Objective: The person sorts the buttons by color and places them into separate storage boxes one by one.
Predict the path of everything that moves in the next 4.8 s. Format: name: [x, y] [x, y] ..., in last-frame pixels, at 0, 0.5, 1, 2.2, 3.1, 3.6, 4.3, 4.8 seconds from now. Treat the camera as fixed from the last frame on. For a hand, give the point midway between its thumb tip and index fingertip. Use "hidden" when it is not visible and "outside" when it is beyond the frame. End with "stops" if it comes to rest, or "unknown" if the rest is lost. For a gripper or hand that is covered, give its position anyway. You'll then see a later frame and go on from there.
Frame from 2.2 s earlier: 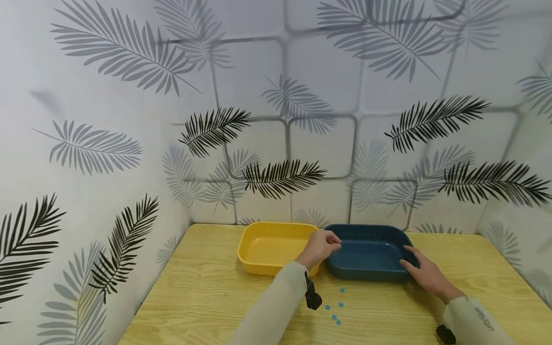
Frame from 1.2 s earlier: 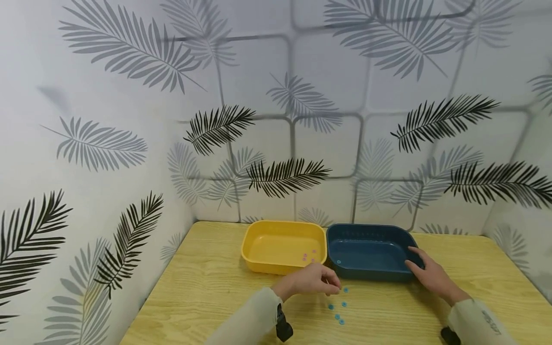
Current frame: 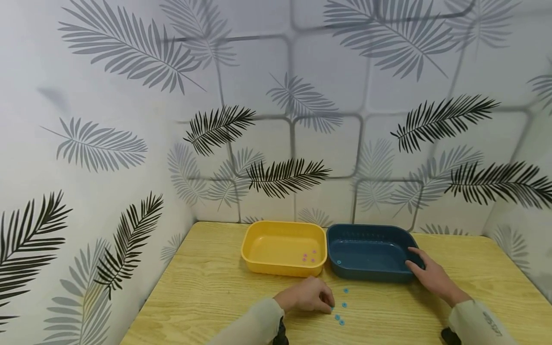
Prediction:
small blue button: [332, 309] [333, 308] [333, 309] [342, 283] [347, 253] [352, 253] [357, 255] hidden
left hand: [330, 299] [330, 298] [329, 300] [338, 276] [343, 247] [348, 247] stops

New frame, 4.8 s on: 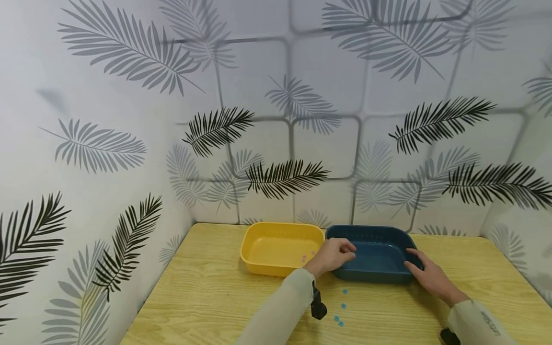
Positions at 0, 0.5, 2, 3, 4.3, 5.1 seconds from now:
small blue button: [336, 318] [336, 318] [338, 319] [338, 319] [339, 304] [340, 284]
left hand: [350, 247] [344, 265] [336, 307] [334, 307] [335, 293] [336, 276]

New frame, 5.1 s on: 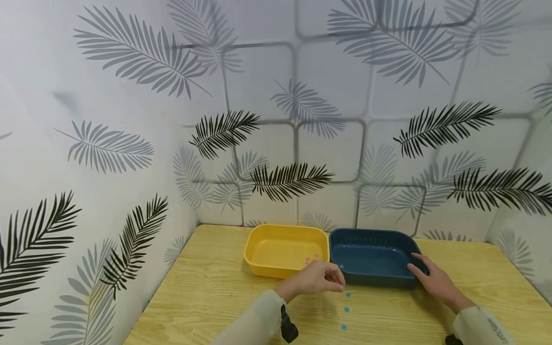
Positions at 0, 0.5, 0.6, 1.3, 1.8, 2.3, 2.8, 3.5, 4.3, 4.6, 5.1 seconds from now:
small blue button: [344, 287] [344, 262] [342, 258] [332, 242] [338, 240] [340, 242] [341, 245] [341, 245] [340, 258] stops
left hand: [339, 279] [339, 256] [337, 252] [329, 237] [333, 235] [336, 236] [336, 240] [337, 240] [335, 241] [340, 256] [346, 295]

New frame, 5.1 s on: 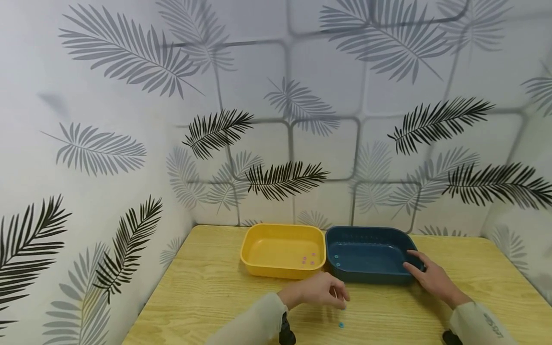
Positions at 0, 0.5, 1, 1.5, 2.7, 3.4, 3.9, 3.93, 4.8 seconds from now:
small blue button: [341, 325] [341, 325] [341, 325] [342, 325] [344, 327] [345, 313] [350, 285] [350, 283] [351, 250]
left hand: [343, 293] [340, 309] [338, 312] [338, 313] [339, 314] [341, 301] [346, 276] [346, 275] [347, 244]

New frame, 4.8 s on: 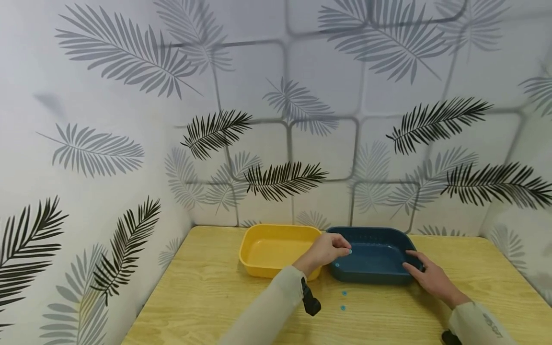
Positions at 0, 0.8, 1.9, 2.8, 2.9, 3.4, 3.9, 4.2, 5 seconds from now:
small blue button: [350, 250] [354, 251] [355, 267] stops
left hand: [346, 244] [349, 245] [346, 244] [344, 287] [343, 290] [339, 297] stops

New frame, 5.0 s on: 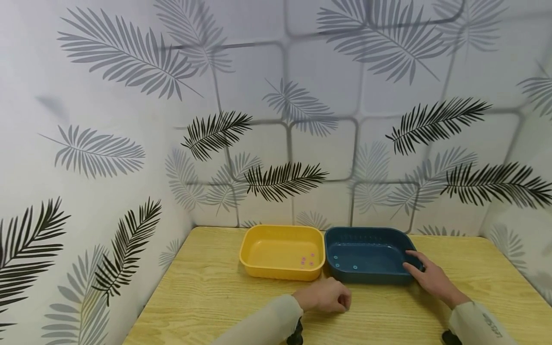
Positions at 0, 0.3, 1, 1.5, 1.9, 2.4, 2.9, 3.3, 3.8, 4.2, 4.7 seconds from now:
small blue button: [348, 310] [348, 313] [354, 292] [354, 268] [352, 258] [353, 252] [353, 251] [353, 248] [353, 248] [349, 254] [344, 263]
left hand: [341, 299] [343, 301] [349, 283] [348, 261] [347, 251] [349, 247] [349, 246] [349, 243] stops

